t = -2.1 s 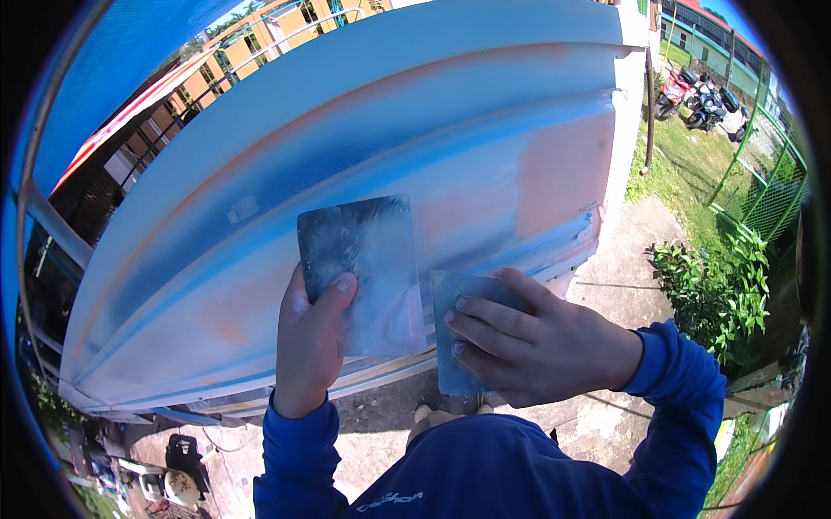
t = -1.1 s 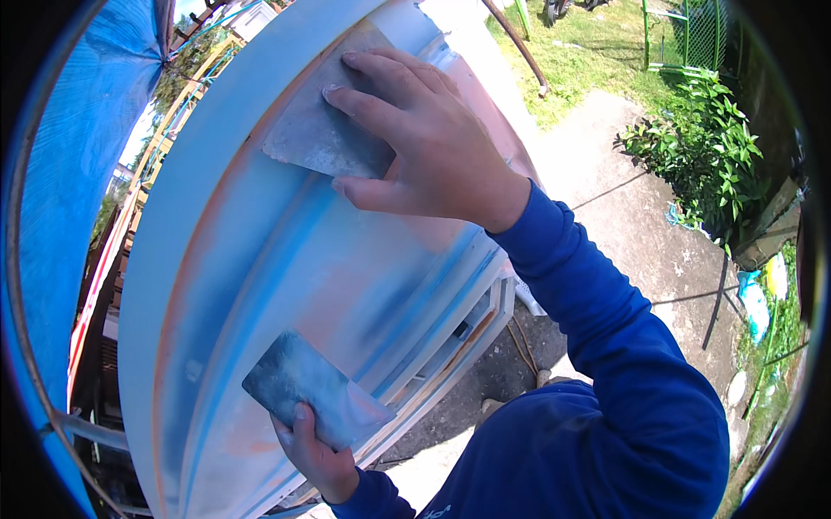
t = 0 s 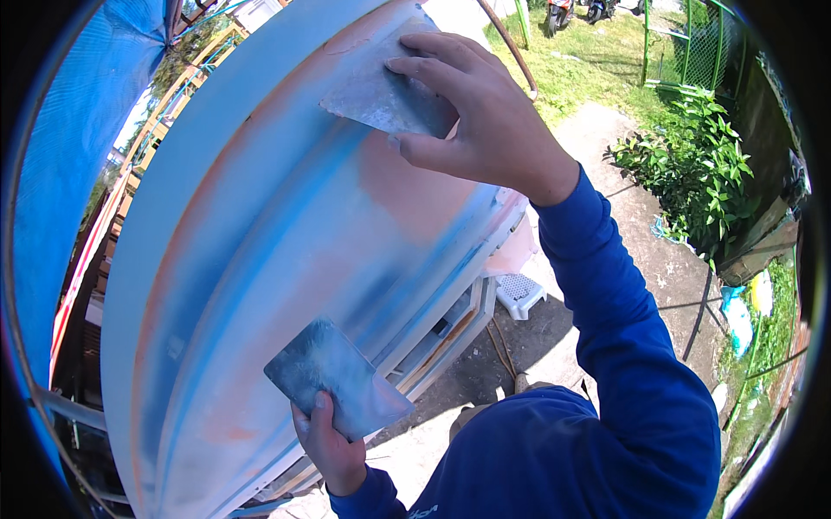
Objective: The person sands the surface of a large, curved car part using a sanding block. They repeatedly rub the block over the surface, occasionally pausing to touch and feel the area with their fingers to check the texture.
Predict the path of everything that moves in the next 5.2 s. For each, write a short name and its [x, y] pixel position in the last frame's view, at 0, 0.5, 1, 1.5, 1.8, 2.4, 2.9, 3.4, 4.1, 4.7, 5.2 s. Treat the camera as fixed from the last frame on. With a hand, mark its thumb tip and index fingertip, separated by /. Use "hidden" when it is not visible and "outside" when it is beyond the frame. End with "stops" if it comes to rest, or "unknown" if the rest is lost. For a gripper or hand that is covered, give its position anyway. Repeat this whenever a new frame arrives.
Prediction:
dark metal putty spreader with a dab of pink filler: [336, 380] [399, 386] [412, 468] [370, 474] [376, 489] [333, 491] [336, 499] [317, 492] [346, 466] [358, 464] [361, 462]
gray metal putty spreader: [392, 84] [514, 376] [477, 451] outside [474, 473] [332, 458] [335, 467] [308, 447] [333, 410] [348, 409] [352, 410]
left hand: [314, 395]/[304, 367] [375, 392]/[380, 368] [403, 476]/[407, 459] [362, 484]/[363, 462] [361, 492]/[367, 471] [316, 496]/[323, 474] [320, 500]/[326, 481] [296, 495]/[304, 476] [324, 477]/[320, 449] [337, 473]/[334, 448] [340, 473]/[339, 449]
right hand: [405, 139]/[396, 63] [526, 401]/[520, 364] [486, 465]/[458, 456] outside [471, 481]/[471, 456] [435, 491]/[432, 480] outside outside/[395, 500] [418, 41]/[410, 4] [409, 29]/outside [391, 46]/outside

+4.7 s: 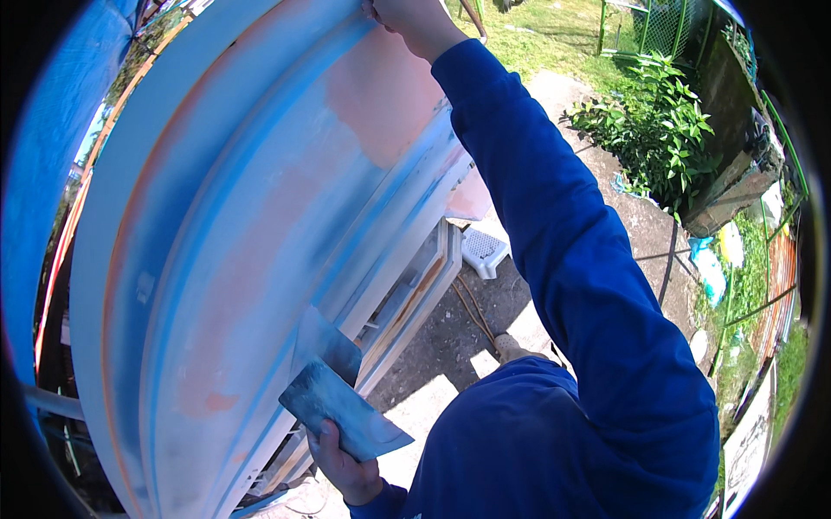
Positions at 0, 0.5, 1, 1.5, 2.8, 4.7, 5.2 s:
dark metal putty spreader with a dab of pink filler: [343, 413] [346, 411] [353, 408] [365, 405] [501, 317] [509, 309] [509, 307]
gray metal putty spreader: [325, 352] [329, 353] [343, 346] [359, 343] [488, 268] [495, 261] [495, 260]
left hand: [322, 425]/[316, 400] [325, 424]/[321, 400] [334, 420]/[329, 394] [345, 418]/[340, 392] [490, 322]/[495, 307] [498, 313]/[500, 300] [498, 313]/[499, 299]
right hand: outside outside outside [352, 5]/outside [306, 28]/[213, 69] outside outside

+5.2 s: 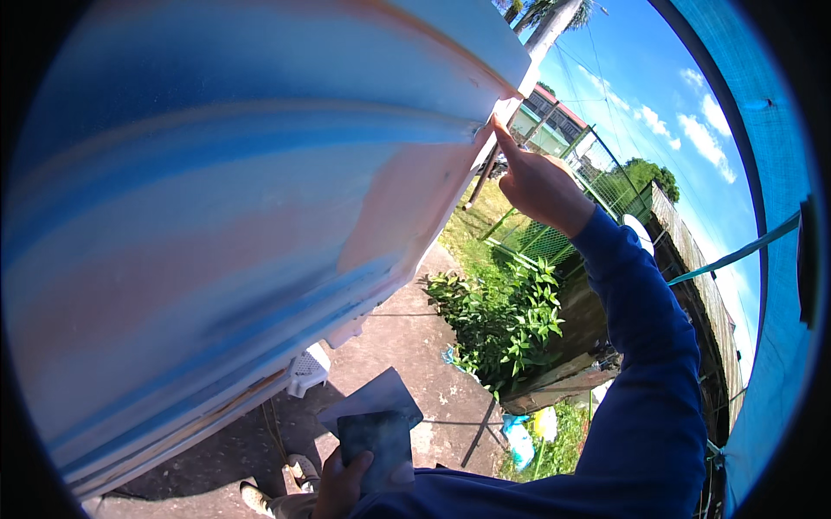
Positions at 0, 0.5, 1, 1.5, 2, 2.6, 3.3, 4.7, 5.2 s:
dark metal putty spreader with a dab of pink filler: [377, 452] [362, 454] [366, 454] [362, 452] [365, 454] [365, 459] [365, 456] [316, 483] [309, 478]
gray metal putty spreader: [373, 402] [360, 404] [367, 404] [362, 400] [366, 402] [366, 407] [363, 399] [314, 404] [307, 406]
left hand: [365, 455]/[364, 440] [349, 457]/[346, 444] [354, 457]/[351, 446] [349, 455]/[349, 443] [353, 457]/[353, 445] [351, 461]/[350, 448] [353, 460]/[347, 444] [297, 491]/[280, 458] [293, 486]/[277, 455]
right hand: [514, 177]/[500, 119] [495, 183]/[493, 121] [463, 146]/[452, 73] [491, 145]/[486, 85] [494, 174]/[494, 115] [525, 153]/[511, 102] [487, 208]/[477, 156] [484, 176]/[496, 143] [452, 138]/[468, 131]

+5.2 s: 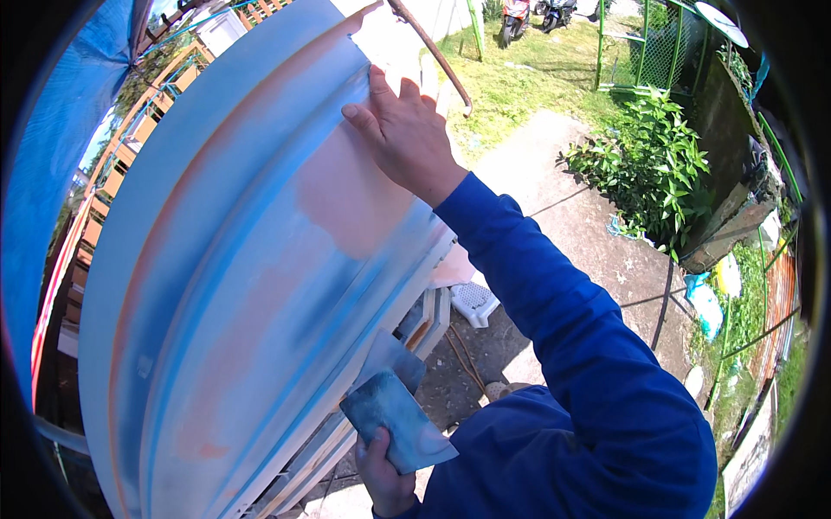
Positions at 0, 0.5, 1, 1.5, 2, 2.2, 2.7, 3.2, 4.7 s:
dark metal putty spreader with a dab of pink filler: [396, 422] [401, 417] [410, 415] [415, 417] [441, 401] [450, 396] [459, 390] [462, 394] [387, 440]
gray metal putty spreader: [388, 366] [395, 359] [403, 357] [406, 362] [433, 345] [441, 339] [453, 335] [455, 339] [356, 391]
left hand: [376, 429]/[375, 408] [383, 425]/[380, 402] [395, 425]/[392, 402] [402, 427]/[396, 405] [429, 412]/[425, 391] [436, 407]/[435, 387] [446, 401]/[444, 381] [448, 406]/[445, 387] [369, 456]/[367, 431]
right hand: [350, 111]/[380, 72] [402, 91]/[372, 63] [432, 129]/[391, 101] [454, 100]/[400, 89] [440, 65]/[379, 69] [450, 42]/[386, 62] [450, 38]/[379, 42] [465, 103]/[403, 90] [480, 431]/[438, 444]

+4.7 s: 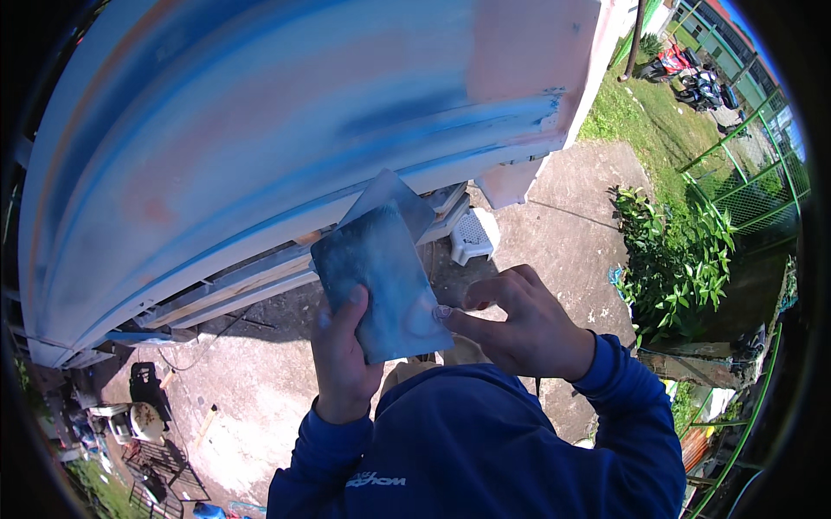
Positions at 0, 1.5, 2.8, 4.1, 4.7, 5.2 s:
dark metal putty spreader with a dab of pink filler: [380, 284] [530, 270] [528, 275] [538, 290] [527, 299] [452, 337]
gray metal putty spreader: [387, 208] [512, 232] [511, 243] [519, 255] [498, 262] [412, 301]
left hand: [352, 290]/[361, 262] [523, 273]/[515, 273] [524, 286]/[512, 281] [534, 299]/[524, 293] [527, 311]/[510, 305] [464, 348]/[442, 342]
right hand: [480, 333]/[444, 318] outside [680, 16]/outside outside [620, 169]/[614, 135] [528, 272]/[503, 260]

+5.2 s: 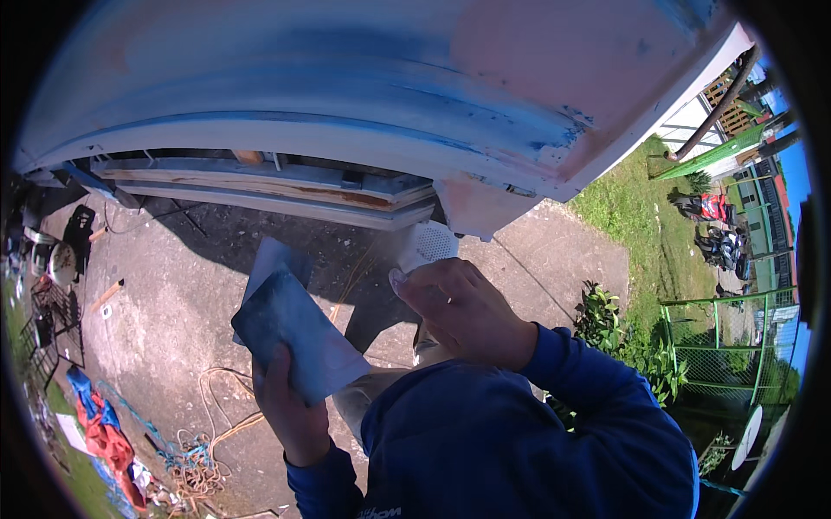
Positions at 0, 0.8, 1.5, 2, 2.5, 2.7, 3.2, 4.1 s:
dark metal putty spreader with a dab of pink filler: [297, 336] [201, 286] [350, 272] [315, 251] [297, 235] [292, 233] [291, 234] [319, 245]
gray metal putty spreader: [275, 270] [218, 212] [403, 239] [372, 226] [355, 216] [351, 218] [351, 221] [377, 227]
left hand: [301, 356]/[285, 335] [173, 279]/[191, 254] [340, 259]/[358, 252] [307, 238]/[328, 231] [288, 220]/[310, 217] [284, 219]/[308, 215] [284, 217]/[308, 215] [315, 227]/[337, 229]
right hand: [427, 315]/[394, 283] [308, 323]/[257, 298] [533, 230]/[569, 195] [540, 222]/[565, 184] [515, 211]/[558, 189] [504, 199]/[552, 184] [495, 191]/[541, 178] [321, 329]/[315, 276]

